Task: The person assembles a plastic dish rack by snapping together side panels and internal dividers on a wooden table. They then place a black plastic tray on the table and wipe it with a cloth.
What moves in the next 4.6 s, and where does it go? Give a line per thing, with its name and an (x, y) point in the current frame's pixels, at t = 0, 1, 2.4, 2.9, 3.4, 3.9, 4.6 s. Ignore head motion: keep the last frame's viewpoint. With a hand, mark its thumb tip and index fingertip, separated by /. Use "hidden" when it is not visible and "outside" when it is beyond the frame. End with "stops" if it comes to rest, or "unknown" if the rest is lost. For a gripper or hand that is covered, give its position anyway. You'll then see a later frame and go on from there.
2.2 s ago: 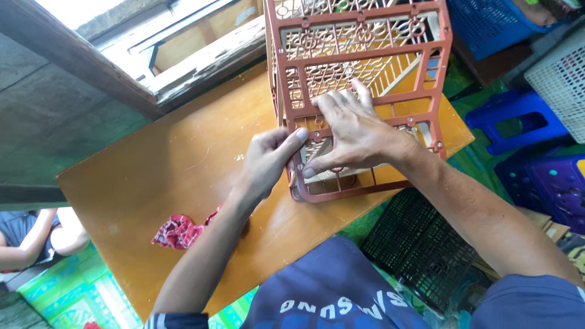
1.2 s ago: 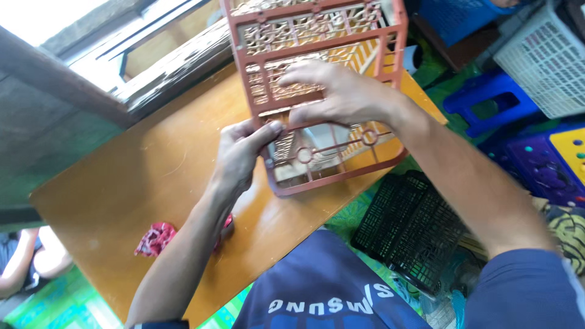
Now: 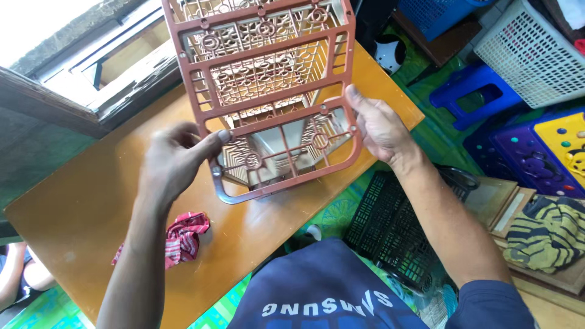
brown and beige plastic dish rack: (270, 91) (273, 80) (259, 80) (255, 78) (256, 80) (259, 84) (268, 78)
left hand: (222, 136)/(202, 132) (321, 109)/(297, 118) (306, 10)/(297, 11) (304, 20)/(303, 16) (309, 22)/(305, 18) (309, 26)/(308, 29) (190, 9)/outside
right hand: (352, 92)/(337, 103) (337, 98)/(323, 99) (349, 32)/(336, 25) (348, 49)/(337, 40) outside outside (346, 6)/(335, 18)

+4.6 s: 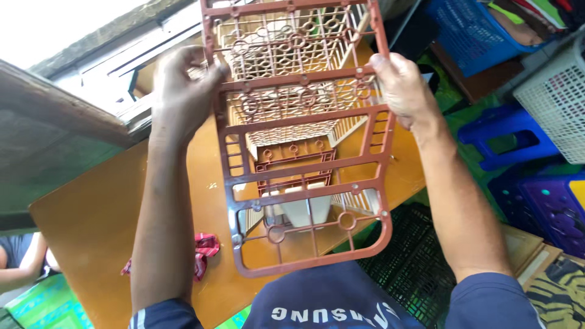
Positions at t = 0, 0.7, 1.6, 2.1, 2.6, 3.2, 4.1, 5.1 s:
brown and beige plastic dish rack: (297, 123) (301, 128) (307, 124) (296, 130) (301, 135) (305, 139) (312, 123) (320, 118)
left hand: (228, 64)/(214, 44) (234, 89)/(237, 93) (246, 96)/(250, 94) (232, 92)/(237, 90) (232, 102)/(238, 102) (189, 22)/(202, 36) (289, 23)/(288, 28) (271, 37)/(266, 28)
right hand: (377, 57)/(365, 66) (298, 78)/(302, 63) (263, 98)/(278, 92) (308, 84)/(306, 76) (312, 97)/(310, 90) (310, 102)/(307, 95) (394, 64)/(384, 71) (399, 56)/(382, 62)

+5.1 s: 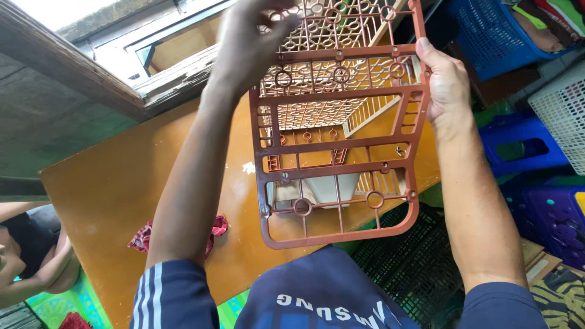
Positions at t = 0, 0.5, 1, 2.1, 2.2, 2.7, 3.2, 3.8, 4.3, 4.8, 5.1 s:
brown and beige plastic dish rack: (336, 105) (330, 106) (332, 118) (321, 164) (319, 167) (314, 181) (337, 207) (362, 263) outside outside outside
left hand: (294, 16)/(289, 6) (248, 62)/(255, 83) (237, 70)/(248, 90) (259, 190)/(252, 180) (259, 196)/(257, 183) (246, 214)/(247, 203) (243, 203)/(251, 200) (275, 205)/(285, 202) (385, 247)/(390, 247) (425, 326)/(426, 326) outside
right hand: (426, 42)/(406, 47) (423, 41)/(408, 51) (426, 40)/(409, 63) (378, 154)/(365, 142) (373, 153)/(361, 142) (374, 166)/(364, 158) (383, 173)/(376, 168) (421, 232)/(410, 226) outside outside outside

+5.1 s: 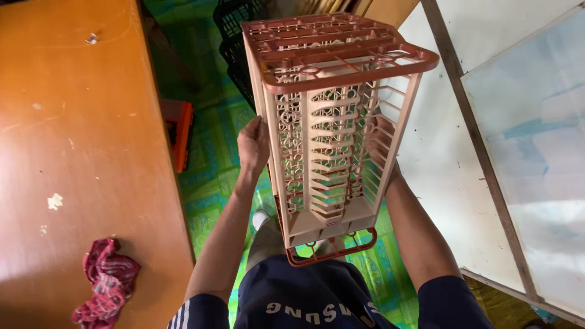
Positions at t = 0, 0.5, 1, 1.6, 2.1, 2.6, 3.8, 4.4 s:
brown and beige plastic dish rack: (327, 137) (343, 142) (346, 147) (343, 151) (344, 151) (343, 146) (343, 161) (343, 161)
black plastic tray with loop handles: (239, 41) (239, 41) (239, 41) (239, 41) (239, 41) (239, 41) (239, 41) (254, 67)
black plastic shelf rack with posts: hidden (269, 75) (269, 75) (269, 75) (269, 75) (269, 75) (269, 75) (256, 79)
left hand: (265, 121)/(271, 123) (297, 120)/(303, 118) (308, 132)/(310, 133) (315, 136)/(316, 137) (321, 133)/(320, 132) (320, 141)/(315, 141) (269, 112)/(259, 120) (248, 135)/(256, 132)
right hand: (369, 121)/(370, 121) (380, 129)/(377, 130) (376, 134)/(375, 137) (368, 139)/(365, 143) (364, 139)/(361, 145) (372, 134)/(366, 141) (314, 90)/(318, 97) (285, 127)/(287, 132)

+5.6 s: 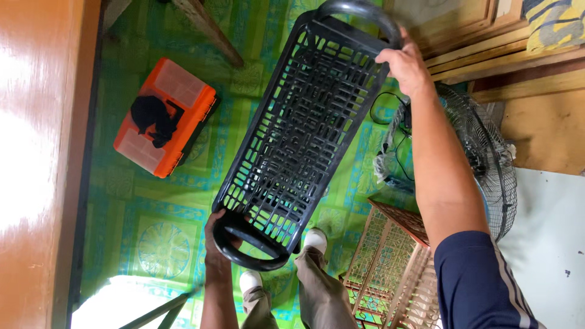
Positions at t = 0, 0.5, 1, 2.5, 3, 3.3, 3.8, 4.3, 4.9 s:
black plastic tray with loop handles: (303, 135) (296, 158) (310, 166) (126, 88) (65, 116) (45, 129) (12, 154) (28, 154) outside
black plastic shelf rack with posts: (300, 146) (277, 136) stops
left hand: (221, 209)/(231, 208) (213, 218)/(226, 218) (219, 224)/(224, 229) outside outside outside outside outside outside
right hand: (381, 54)/(384, 33) (373, 79)/(374, 75) (397, 91)/(397, 87) outside outside (38, 8)/(52, 1) outside/(4, 10) (6, 41)/outside (95, 2)/outside

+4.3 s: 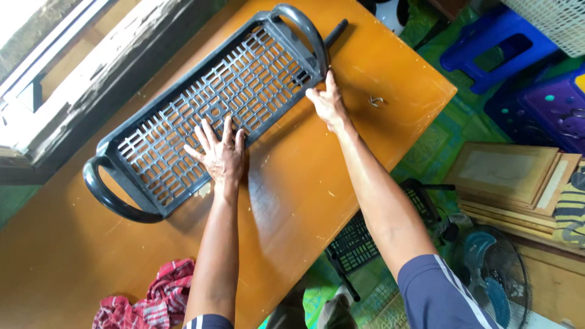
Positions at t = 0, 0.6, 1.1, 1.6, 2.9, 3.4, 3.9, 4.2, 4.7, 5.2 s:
black plastic tray with loop handles: (215, 114) (185, 60) stops
black plastic shelf rack with posts: (370, 233) (370, 233) (370, 233) (361, 223) (423, 252) (516, 275) (355, 198) (303, 140) (303, 112) (305, 108)
left hand: (243, 133)/(230, 118) (273, 145)/(264, 128) (347, 238)/(346, 233) (309, 238)/(303, 234) (334, 248)/(329, 248) (331, 258)/(328, 252) (212, 239)/(207, 229) (193, 193)/(190, 187) (195, 160)/(196, 159) (191, 161)/(193, 160)
right hand: (311, 95)/(331, 74) (380, 128)/(385, 113) (449, 224)/(449, 220) (410, 222)/(420, 215) (509, 266)/(517, 263) outside (566, 114)/(582, 93) (458, 66)/(467, 60) (436, 31)/(453, 20) (444, 34)/(458, 20)

